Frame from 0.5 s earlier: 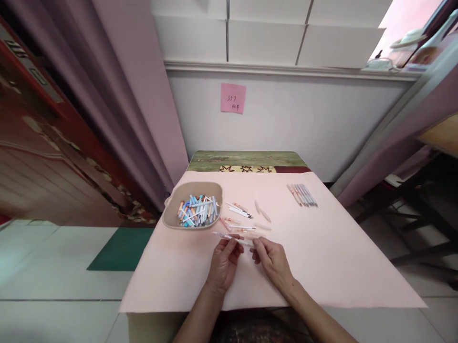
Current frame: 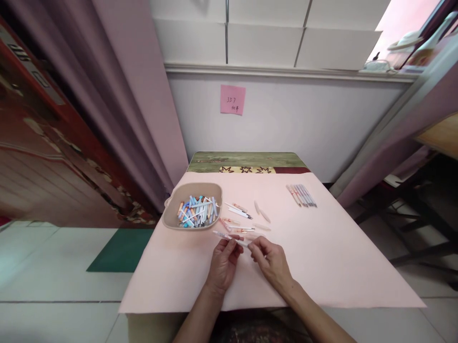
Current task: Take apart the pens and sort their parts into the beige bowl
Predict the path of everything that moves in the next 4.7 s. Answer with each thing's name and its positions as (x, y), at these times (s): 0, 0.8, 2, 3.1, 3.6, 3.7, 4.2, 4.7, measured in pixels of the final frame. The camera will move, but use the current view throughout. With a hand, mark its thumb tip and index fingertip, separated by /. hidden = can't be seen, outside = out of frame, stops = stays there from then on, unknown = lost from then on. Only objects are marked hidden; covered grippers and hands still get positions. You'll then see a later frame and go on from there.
translucent pen barrel with white refill: (232, 239) (235, 240) (292, 191) (292, 195) stops
white pen refill: (235, 208) (235, 208) (235, 208) (235, 208) (230, 204) (237, 203) (277, 198) (275, 211)
left hand: (236, 241)/(237, 238) (237, 242)/(237, 239) (241, 240)/(241, 235) (219, 235)/(224, 255) (221, 235)/(226, 253) (221, 235)/(226, 252) (223, 234)/(227, 248) (225, 237)/(229, 248)
right hand: (251, 245)/(252, 254) (247, 251)/(252, 249) (296, 200)/(298, 201) (244, 209)/(243, 211) (228, 206)/(230, 200) (225, 205)/(228, 199) (282, 201)/(280, 201) (271, 217)/(272, 221)

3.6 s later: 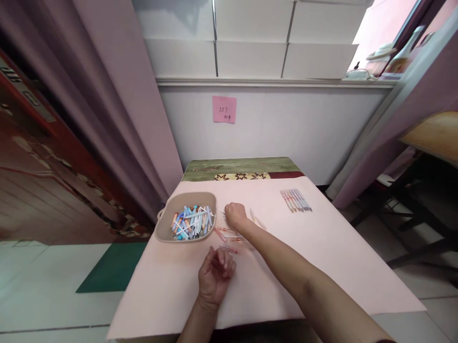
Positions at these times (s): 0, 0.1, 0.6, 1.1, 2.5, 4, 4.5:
translucent pink pen barrel: hidden hidden hidden hidden (236, 265) (222, 256) (228, 252)
white pen refill: (225, 213) (232, 212) (272, 206) (269, 218) (254, 237) hidden hidden
left hand: (215, 247)/(220, 266) (215, 247)/(220, 266) (217, 246)/(221, 261) (219, 249)/(223, 260) (237, 261)/(244, 260) (221, 255)/(227, 254) (230, 255)/(229, 241)
right hand: (223, 215)/(226, 209) (221, 214)/(223, 208) (277, 208)/(275, 208) (267, 225)/(268, 229) (259, 228)/(254, 236) (258, 230)/(253, 235) (251, 234)/(252, 240)

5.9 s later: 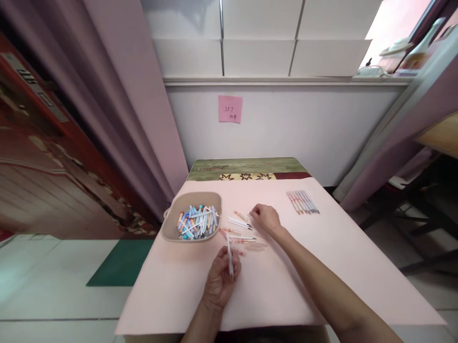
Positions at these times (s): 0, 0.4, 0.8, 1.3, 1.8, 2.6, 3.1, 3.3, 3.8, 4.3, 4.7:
translucent pink pen barrel: (230, 257) (235, 259) (240, 264) (242, 267) (243, 264) (243, 266) (245, 266) (244, 264) (246, 266) (245, 264) (241, 255)
translucent orange pen grip section: (241, 216) (245, 210) (256, 228) (252, 234) (245, 237) (245, 239) (248, 239) (246, 238) (249, 240) (245, 237) (232, 236)
left hand: (228, 256)/(229, 252) (234, 257)/(233, 251) (242, 259)/(240, 255) (244, 263)/(243, 260) (243, 259)/(247, 260) (245, 262)/(248, 259) (246, 261)/(248, 261) (244, 260)/(247, 259) (246, 261)/(250, 255) (245, 260)/(250, 260) (240, 255)/(240, 250)
right hand: (254, 213)/(254, 215) (250, 215)/(251, 214) (259, 219)/(257, 222) (250, 230)/(251, 234) (246, 251)/(243, 251) (245, 255)/(241, 257) (242, 255)/(245, 254) (247, 252)/(241, 251) (244, 259)/(244, 261) (246, 252)/(244, 255) (242, 245)/(243, 243)

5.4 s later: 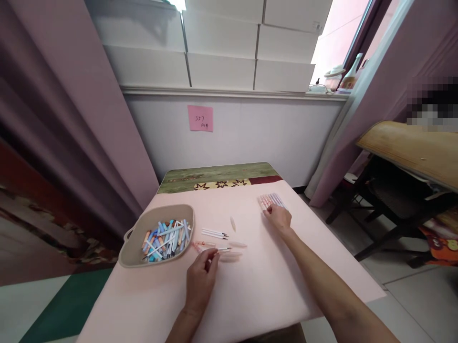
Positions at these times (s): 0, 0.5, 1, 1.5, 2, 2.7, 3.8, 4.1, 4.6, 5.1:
translucent pink pen barrel: hidden hidden hidden hidden hidden hidden (212, 249) (200, 251) (203, 246) (205, 244)
white pen refill with dark tip: (214, 232) (214, 232) (214, 232) (214, 232) (214, 232) (216, 233) (242, 208) (240, 210) (233, 218) (235, 217)
left hand: (219, 257)/(218, 252) (217, 255)/(221, 248) (211, 247)/(215, 240) (208, 250)/(210, 247) (206, 250)/(206, 247) (221, 257)/(225, 251) (199, 258)/(203, 255) (196, 259)/(201, 252) (210, 242)/(205, 243) (212, 242)/(206, 243)
right hand: (267, 211)/(268, 212) (252, 217)/(253, 219) (226, 229)/(225, 230) (232, 220)/(231, 223) (226, 230)/(226, 232) (229, 231)/(228, 232) (241, 209)/(242, 208) (241, 209)/(242, 214) (234, 217)/(233, 217) (236, 215)/(231, 217)

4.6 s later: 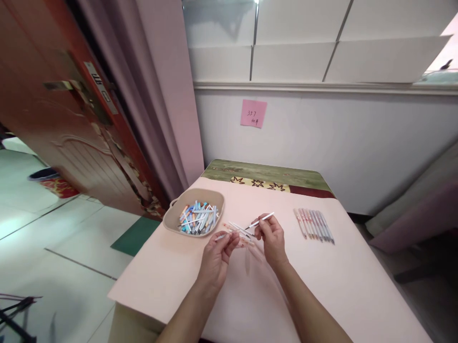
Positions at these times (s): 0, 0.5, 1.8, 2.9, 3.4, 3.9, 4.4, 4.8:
translucent pink pen barrel: (224, 236) (226, 235) (209, 242) (220, 243) (220, 246) (218, 247) (217, 251) (219, 253)
white pen refill with dark tip: (260, 221) (262, 220) (217, 236) (229, 247) (228, 250) (226, 250) hidden hidden
translucent pen grip section: (258, 229) (258, 229) (258, 229) (263, 227) (262, 256) (259, 256) (249, 259) (248, 258)
left hand: (231, 235)/(226, 234) (233, 236)/(227, 234) (209, 245)/(210, 240) (223, 245)/(222, 241) (224, 246)/(222, 243) (223, 248)/(222, 245) (224, 252)/(224, 249) (225, 253)/(224, 250)
right hand: (261, 221)/(260, 220) (264, 219)/(258, 219) (258, 225)/(256, 228) (264, 233)/(265, 237) (254, 260)/(257, 258) (252, 263)/(253, 260) (242, 264)/(244, 261) (243, 263)/(245, 261)

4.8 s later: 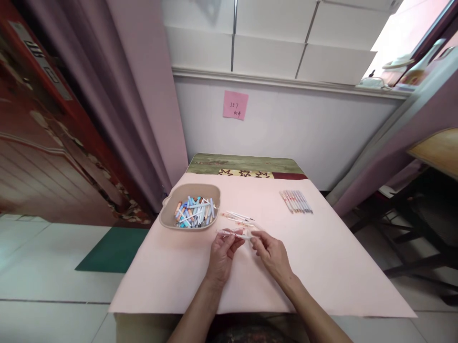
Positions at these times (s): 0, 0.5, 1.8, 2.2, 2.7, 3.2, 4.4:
translucent pink pen barrel: (232, 234) (234, 236) (240, 237) (280, 201) (285, 195) (284, 199) (284, 199)
patterned pink pen barrel: (241, 226) (241, 226) (241, 226) (241, 226) (241, 226) (237, 229) (231, 229)
white pen refill: (241, 215) (241, 215) (241, 215) (241, 215) (241, 215) (238, 214) (251, 233)
right hand: (252, 240)/(252, 239) (254, 240)/(254, 249) (253, 250)/(253, 249) (287, 212)/(286, 213) (289, 204)/(290, 205) (252, 216)/(249, 216) (267, 239)/(262, 240)

